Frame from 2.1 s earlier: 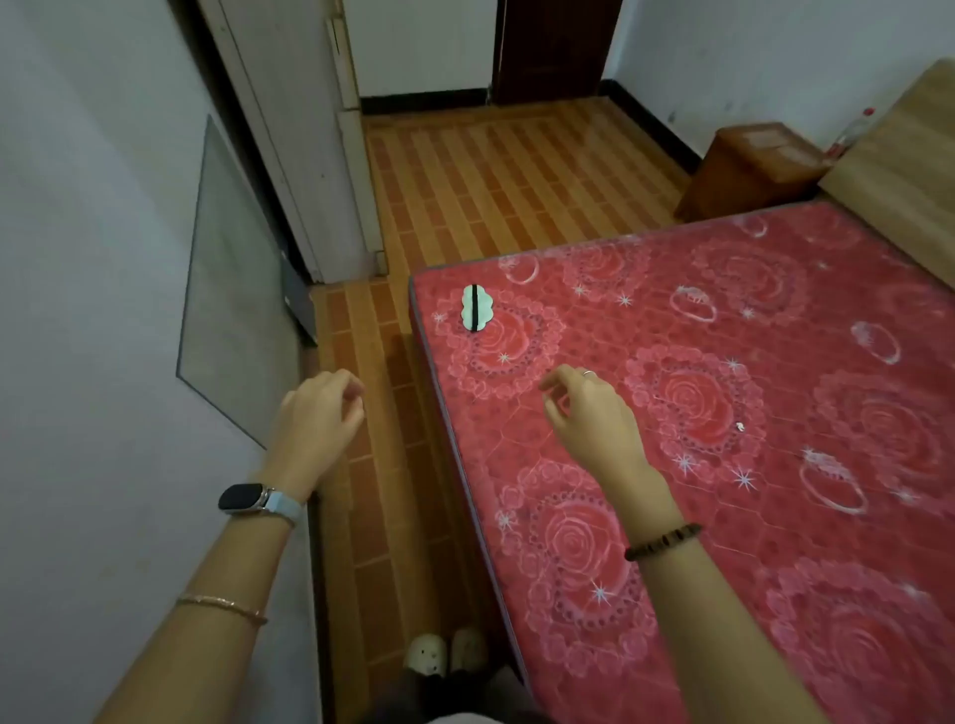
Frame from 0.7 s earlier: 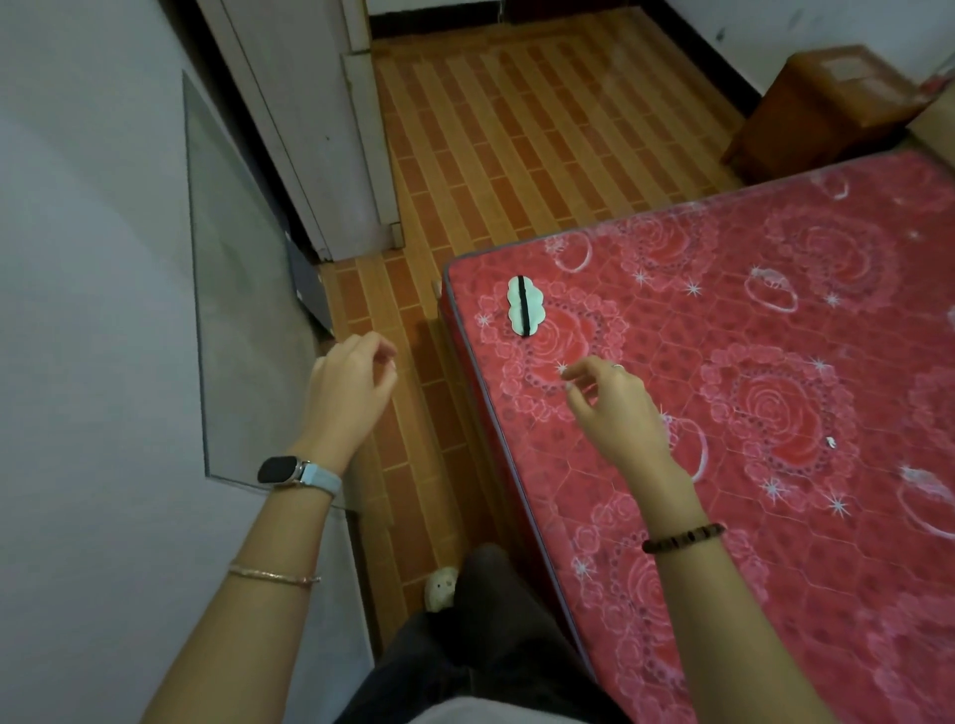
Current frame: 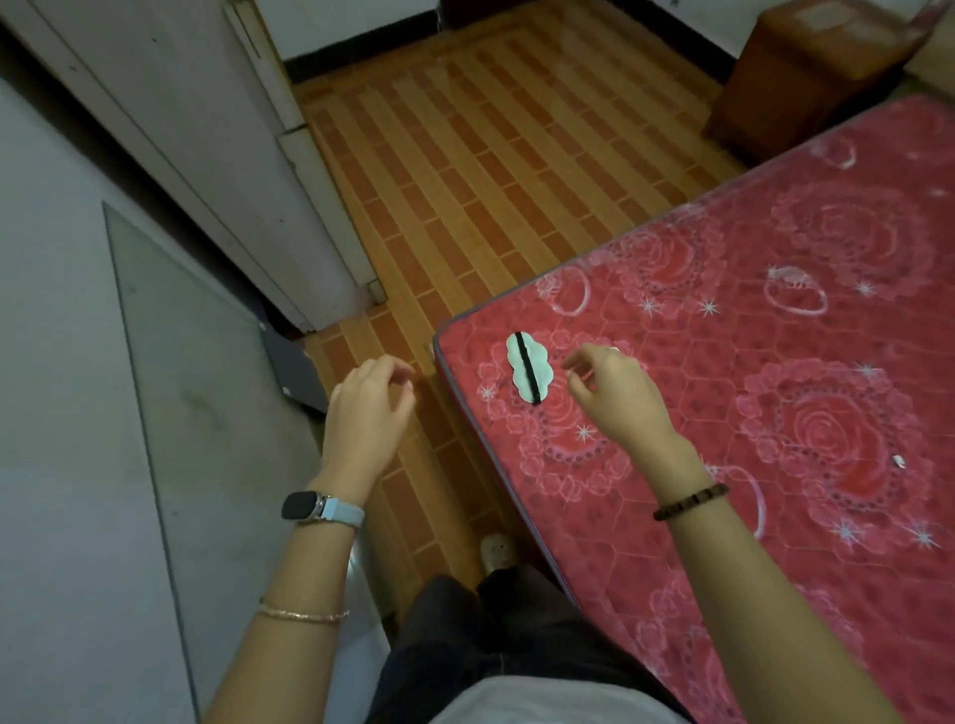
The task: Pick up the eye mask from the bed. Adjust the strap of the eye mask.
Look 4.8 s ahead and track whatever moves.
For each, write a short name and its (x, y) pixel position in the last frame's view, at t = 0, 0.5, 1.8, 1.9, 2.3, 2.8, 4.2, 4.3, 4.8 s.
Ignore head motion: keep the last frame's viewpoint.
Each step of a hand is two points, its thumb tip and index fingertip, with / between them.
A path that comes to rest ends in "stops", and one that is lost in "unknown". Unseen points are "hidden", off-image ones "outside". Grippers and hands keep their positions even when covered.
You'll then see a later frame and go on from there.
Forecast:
mint green eye mask with black strap: (528, 367) (528, 367) (528, 367) (528, 367) (525, 367) (535, 329) (462, 150) (464, 155) (453, 167)
left hand: (407, 384)/(412, 377) (421, 274)/(427, 271) (498, 312)/(504, 313) (502, 322)/(507, 322) (513, 341)/(513, 332) (515, 306)/(513, 306) (454, 157)/(456, 148) (454, 161)/(452, 157) (434, 168)/(441, 134)
right hand: (575, 372)/(566, 365) (583, 304)/(578, 302) (550, 366)/(559, 375) (544, 376)/(554, 386) (530, 394)/(539, 406) (550, 358)/(556, 357) (448, 162)/(467, 158) (451, 166)/(467, 163) (527, 157)/(517, 140)

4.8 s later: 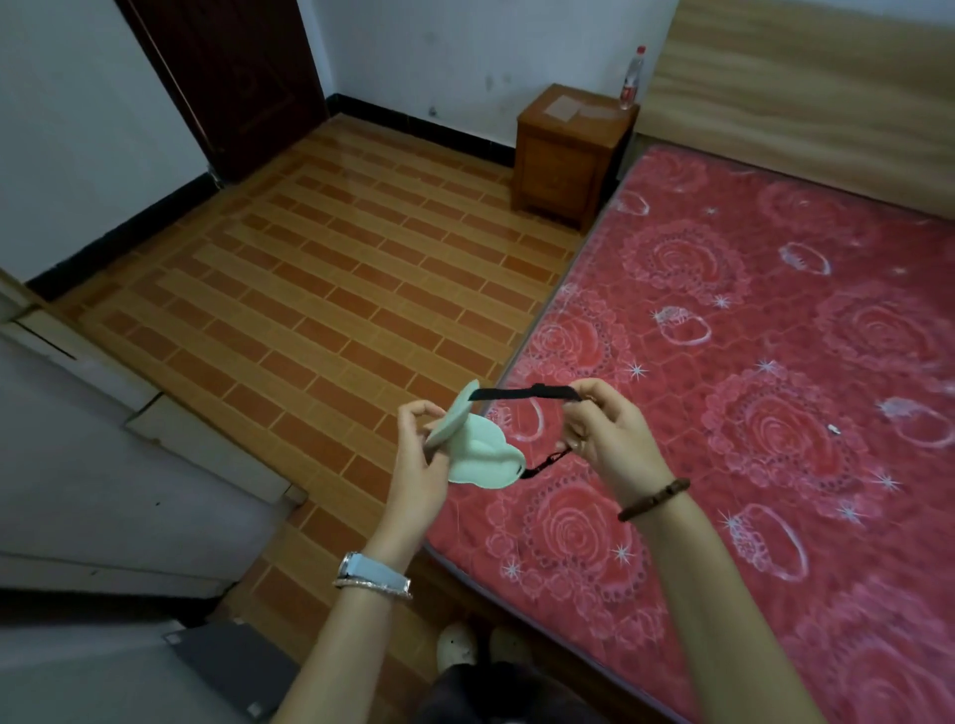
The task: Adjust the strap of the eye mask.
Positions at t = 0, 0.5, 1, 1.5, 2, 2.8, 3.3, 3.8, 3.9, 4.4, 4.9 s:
mint green eye mask with black strap: (476, 445) (502, 424) (491, 425) (452, 414) (455, 418) (472, 407) (501, 426) (511, 436) (514, 442) (515, 456) (484, 456)
left hand: (442, 446)/(445, 415) (460, 441)/(491, 418) (486, 433)/(456, 407) (471, 429)/(453, 411) (469, 433)/(446, 415) (488, 427)/(455, 404) (505, 447)/(486, 411) (504, 458)/(500, 414) (506, 461)/(504, 416) (498, 451)/(504, 431) (448, 449)/(455, 454)
right hand: (565, 409)/(558, 405) (554, 392)/(525, 421) (513, 453)/(521, 421) (528, 452)/(545, 469) (545, 445)/(560, 474) (512, 434)/(514, 418) (515, 437)/(535, 403) (523, 428)/(539, 389) (524, 432)/(530, 401) (522, 438)/(520, 428) (496, 444)/(509, 450)

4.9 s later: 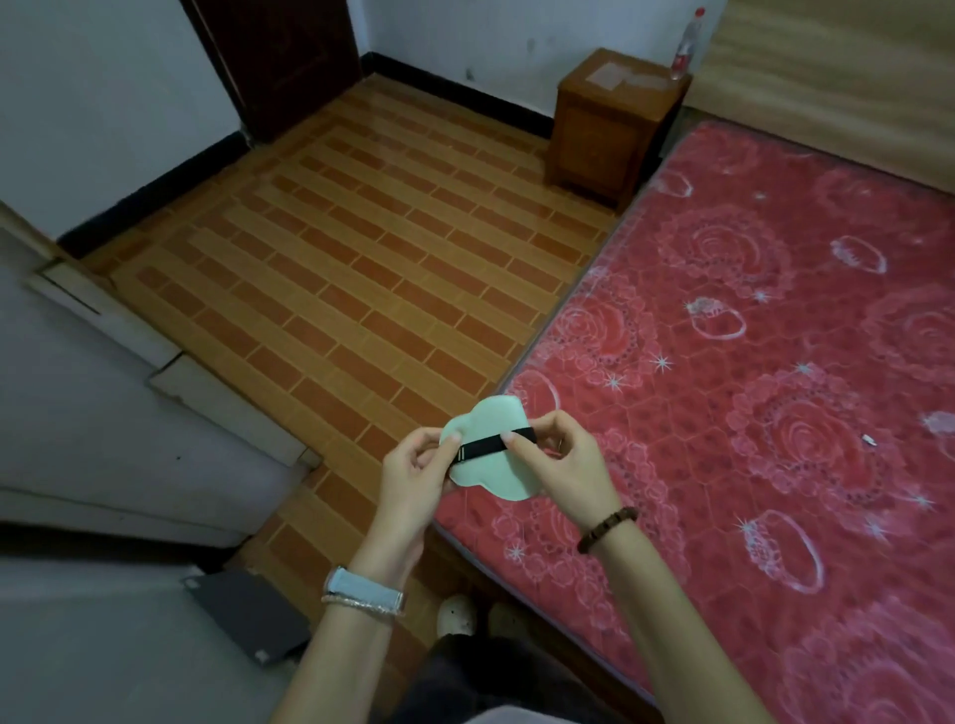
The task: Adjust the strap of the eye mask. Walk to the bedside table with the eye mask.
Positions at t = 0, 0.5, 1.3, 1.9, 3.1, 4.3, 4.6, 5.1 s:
mint green eye mask with black strap: (494, 446) (380, 435) (159, 342) (195, 278) (396, 153) (504, 21) (519, 7) outside
left hand: (457, 436)/(465, 442) (339, 435)/(348, 435) (123, 353)/(123, 343) (163, 284)/(172, 284) (378, 146)/(385, 148) (490, 17)/(493, 24) (505, 2)/(507, 9) outside
right hand: (508, 435)/(520, 442) (404, 435)/(408, 417) (181, 334)/(192, 321) (212, 273)/(226, 268) (406, 155)/(419, 162) (515, 18)/(524, 22) (529, 6)/(537, 9) outside

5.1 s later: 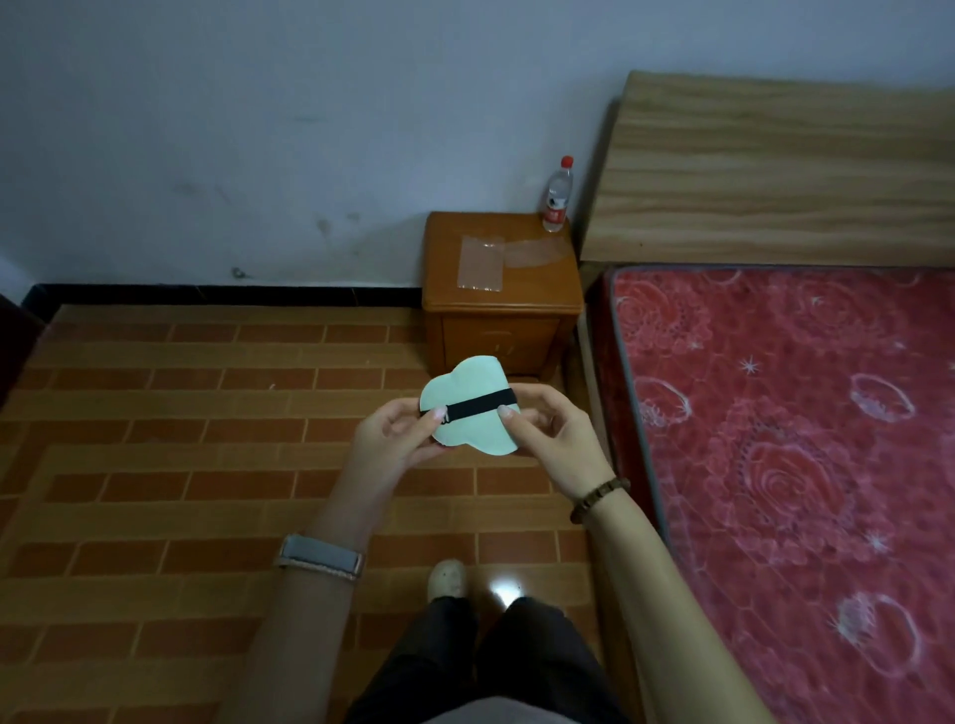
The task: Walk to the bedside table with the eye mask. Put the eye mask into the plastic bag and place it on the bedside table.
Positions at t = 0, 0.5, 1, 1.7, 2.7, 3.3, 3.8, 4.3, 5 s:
mint green eye mask with black strap: (472, 405) (488, 285) (530, 203) (476, 164) (518, 246) (530, 246) (541, 183) (554, 56) outside
clear plastic bag: (480, 264) (480, 264) (480, 264) (480, 264) (480, 264) (490, 267) (496, 193) (502, 101) (501, 41)
left hand: (441, 410)/(438, 405) (465, 285)/(463, 286) (513, 197)/(506, 207) (465, 153)/(466, 164) (470, 236)/(466, 231) (478, 245)/(476, 243) (493, 173)/(492, 170) (508, 69)/(506, 65) outside
right hand: (505, 413)/(507, 390) (515, 287)/(518, 278) (552, 205)/(551, 201) (492, 168)/(492, 164) (520, 245)/(527, 244) (533, 244)/(540, 245) (546, 183)/(546, 184) (557, 57)/(560, 58) outside

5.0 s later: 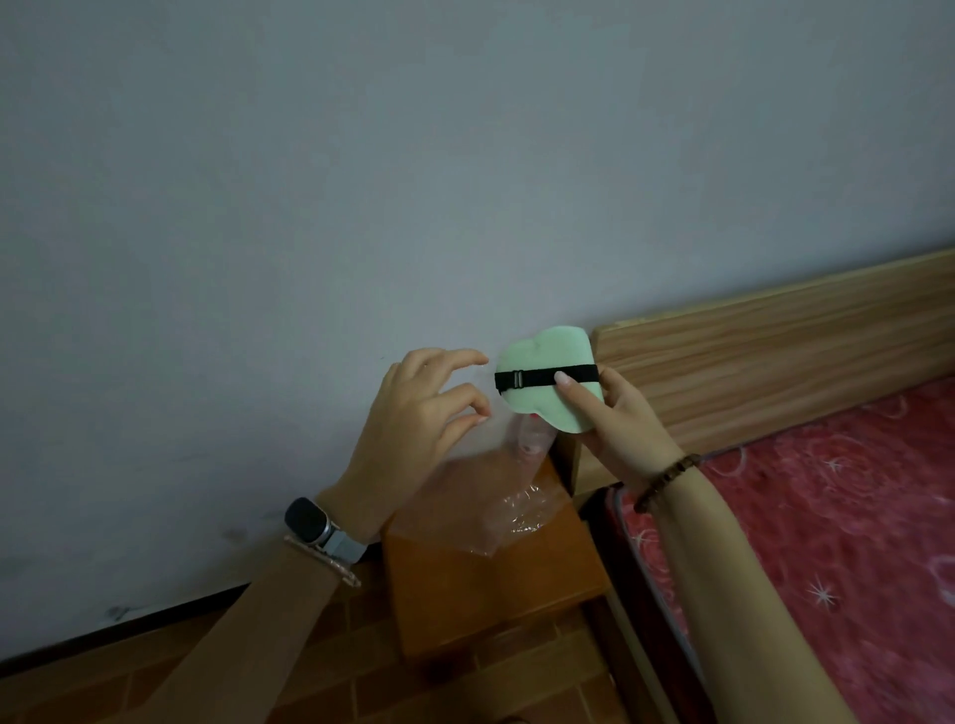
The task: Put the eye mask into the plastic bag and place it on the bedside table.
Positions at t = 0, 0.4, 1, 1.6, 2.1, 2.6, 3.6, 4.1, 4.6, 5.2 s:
mint green eye mask with black strap: (549, 378) (563, 372) (602, 327) (529, 360) (528, 406) (500, 447) (485, 472) (469, 495) (463, 529) (440, 536)
clear plastic bag: (470, 485) (491, 488) (521, 475) (510, 470) (492, 466) (482, 472) (485, 458) (467, 492) (457, 520) (437, 530)
left hand: (483, 412)/(479, 413) (488, 428)/(490, 431) (491, 413)/(492, 417) (479, 403)/(481, 406) (479, 407)/(483, 410) (477, 398)/(482, 400) (477, 459)/(459, 424) (456, 491)/(436, 479) (432, 529)/(431, 524) (418, 539)/(412, 529)
right hand: (557, 380)/(554, 373) (571, 376)/(568, 370) (585, 361)/(600, 308) (553, 367)/(538, 354) (546, 390)/(547, 383) (527, 411)/(519, 405) (516, 420)/(519, 410) (501, 481)/(508, 454) (491, 522)/(492, 508) (460, 532)/(456, 522)

